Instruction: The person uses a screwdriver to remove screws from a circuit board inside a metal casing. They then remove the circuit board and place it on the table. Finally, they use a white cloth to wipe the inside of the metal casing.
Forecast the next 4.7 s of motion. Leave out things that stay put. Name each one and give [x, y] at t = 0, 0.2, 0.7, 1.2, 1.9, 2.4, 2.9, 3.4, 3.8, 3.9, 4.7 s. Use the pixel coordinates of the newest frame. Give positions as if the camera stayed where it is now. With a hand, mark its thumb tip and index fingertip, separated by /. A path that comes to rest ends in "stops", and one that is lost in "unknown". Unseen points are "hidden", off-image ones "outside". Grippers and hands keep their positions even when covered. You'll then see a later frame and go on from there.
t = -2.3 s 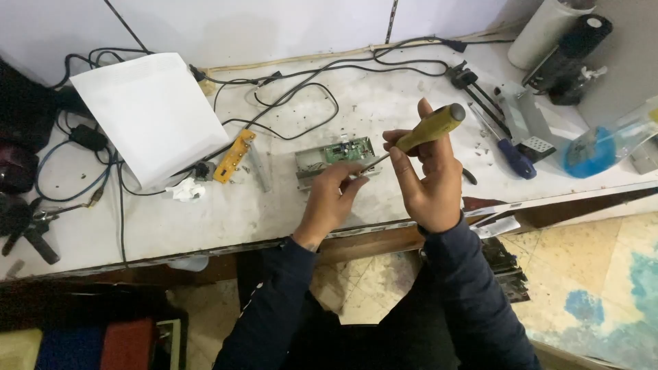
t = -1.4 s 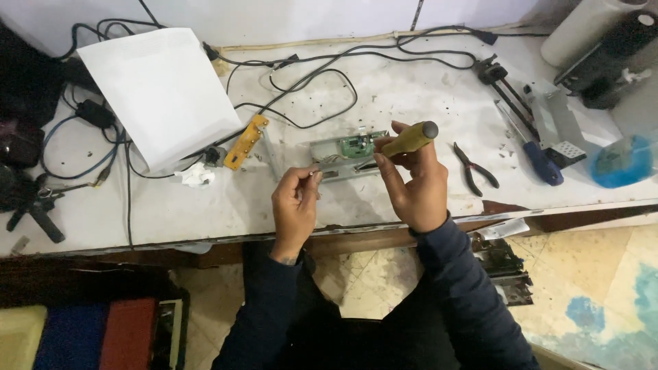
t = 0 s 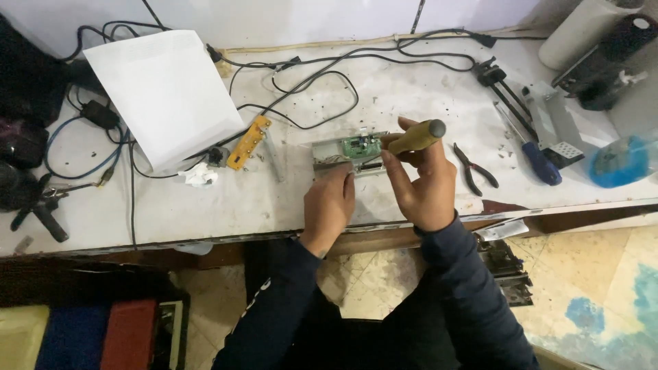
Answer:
yellow-handled screwdriver: [401, 145] [440, 146] [432, 157] [432, 158] [423, 159] [429, 158] [428, 159] [427, 158] [417, 160] [416, 160] [409, 162]
long grey metal cover plate: [350, 166] [355, 166] [358, 167] [358, 167] [358, 167] [358, 167] [361, 164] [359, 153] [217, 163] [207, 180] [186, 202]
left hand: [351, 174]/[351, 165] [355, 174]/[355, 172] [357, 170]/[357, 166] [314, 163]/[317, 160] [255, 166]/[259, 164] [337, 169]/[330, 150] [356, 162]/[352, 166] [350, 148]/[348, 152] [196, 168]/[200, 173] [189, 182]/[193, 185] [177, 193]/[177, 189]
right hand: [386, 154]/[404, 119] [423, 148]/[450, 120] [421, 158]/[434, 138] [421, 160]/[431, 141] [418, 161]/[428, 143] [416, 160]/[437, 142] [422, 157]/[434, 146] [422, 157]/[433, 147] [419, 158]/[427, 147] stops

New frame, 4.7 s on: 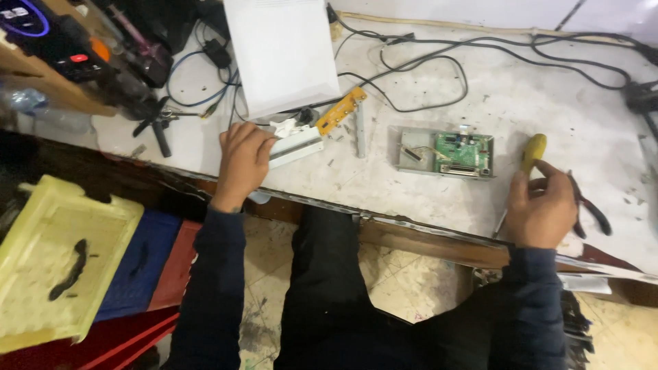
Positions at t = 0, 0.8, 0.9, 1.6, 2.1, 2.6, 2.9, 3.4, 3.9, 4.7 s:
yellow-handled screwdriver: [523, 175] [545, 172] [545, 172] [545, 172] [545, 172] [538, 179] [541, 180] [575, 178] [625, 129] [586, 117]
metal casing with green circuit board: [445, 153] [445, 153] [450, 154] [446, 154] [450, 154] [457, 156] [458, 157] [457, 156] [457, 163] [453, 163]
left hand: [272, 141]/[273, 137] [441, 190]/[439, 121] [446, 188]/[447, 117] [444, 179]/[443, 124] [444, 179]/[445, 122] [443, 180]/[463, 133] [443, 181]/[463, 134] [443, 180]/[462, 133] [446, 188]/[458, 139] [450, 187]/[450, 133]
right hand: [524, 172]/[536, 164] [517, 165]/[555, 166] [518, 167]/[555, 166] [469, 175]/[472, 162] [478, 168]/[488, 149] [529, 162]/[559, 160] [540, 165]/[563, 162] [596, 162]/[632, 149] [621, 131]/outside [576, 124]/[648, 75]

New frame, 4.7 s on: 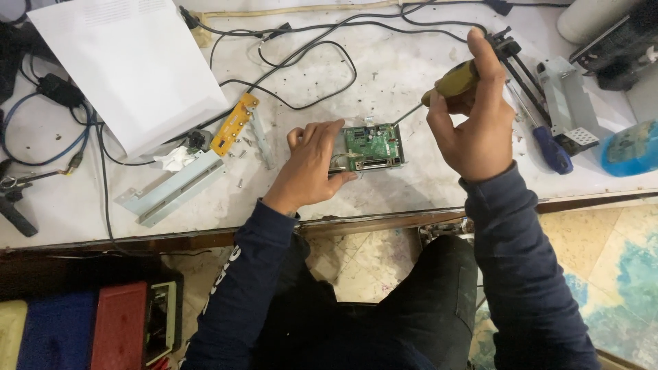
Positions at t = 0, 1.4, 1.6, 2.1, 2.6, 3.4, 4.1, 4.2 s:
yellow-handled screwdriver: [437, 92] [417, 72] [419, 72] [440, 77] [436, 77] [429, 76] [438, 79] [435, 78]
right hand: [439, 94]/[476, 40] [418, 36]/[411, 13] [427, 35]/outside [449, 22]/[457, 9] [443, 31]/[441, 1] [433, 34]/outside [444, 35]/outside [438, 35]/[437, 0]

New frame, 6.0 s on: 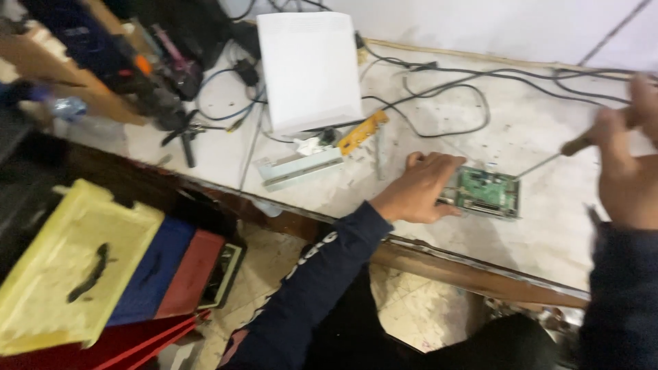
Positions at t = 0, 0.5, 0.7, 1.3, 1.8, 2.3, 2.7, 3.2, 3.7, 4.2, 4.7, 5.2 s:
yellow-handled screwdriver: [581, 142] [593, 141] [589, 140] [594, 142] [589, 144] [588, 142] [592, 142] [595, 144] [605, 144] [610, 148] [601, 149] [603, 149]
right hand: [605, 112]/[635, 83] [629, 111]/[657, 73] [617, 113]/[626, 81] [648, 114]/[618, 101] [609, 110]/[634, 88] [636, 119]/[642, 79] [588, 119]/[651, 79] [618, 114]/outside [631, 122]/outside [650, 129]/outside [615, 122]/[654, 90] [618, 122]/outside

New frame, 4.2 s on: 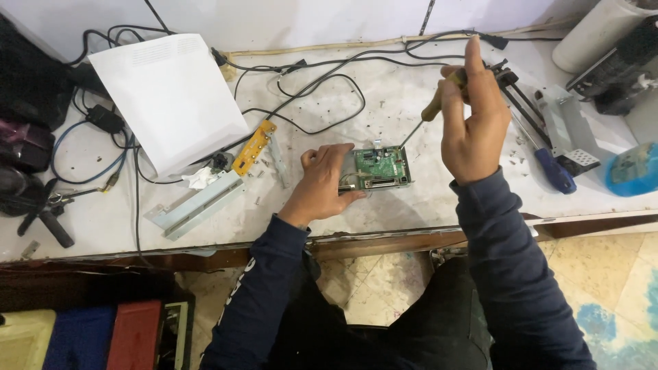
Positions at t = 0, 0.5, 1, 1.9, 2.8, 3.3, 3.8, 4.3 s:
right hand: [455, 83]/[475, 40] [432, 83]/[446, 50] [435, 82]/[460, 48] [461, 89]/[470, 45] [455, 89]/[449, 56] [422, 89]/[446, 57] [437, 87]/[469, 48] [428, 89]/[453, 53]

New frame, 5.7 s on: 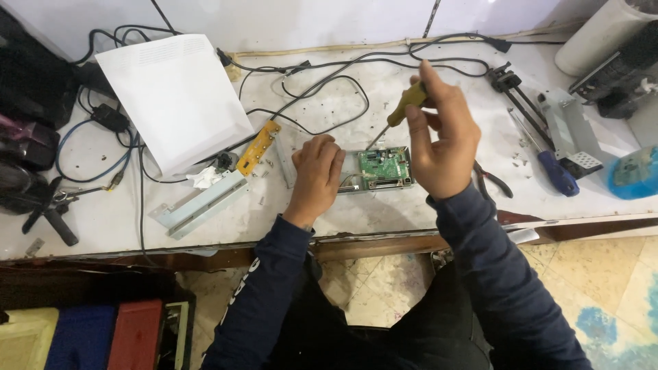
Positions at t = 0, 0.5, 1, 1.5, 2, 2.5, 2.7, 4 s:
yellow-handled screwdriver: [399, 113] [385, 116] [379, 110] [369, 110] [376, 109] [383, 108] [380, 110] [377, 110]
left hand: [340, 155]/[340, 162] [345, 160]/[345, 164] [341, 168]/[348, 167] [347, 163]/[349, 163] [341, 164]/[347, 168] [340, 167]/[349, 166] [338, 169]/[349, 166] [342, 164]/[348, 166]
right hand: [419, 104]/[427, 67] [400, 110]/[403, 73] [382, 74]/[382, 61] [353, 91]/[370, 51] [386, 87]/[377, 45] [394, 77]/[387, 45] [379, 82]/[381, 49] [390, 83]/[378, 51]

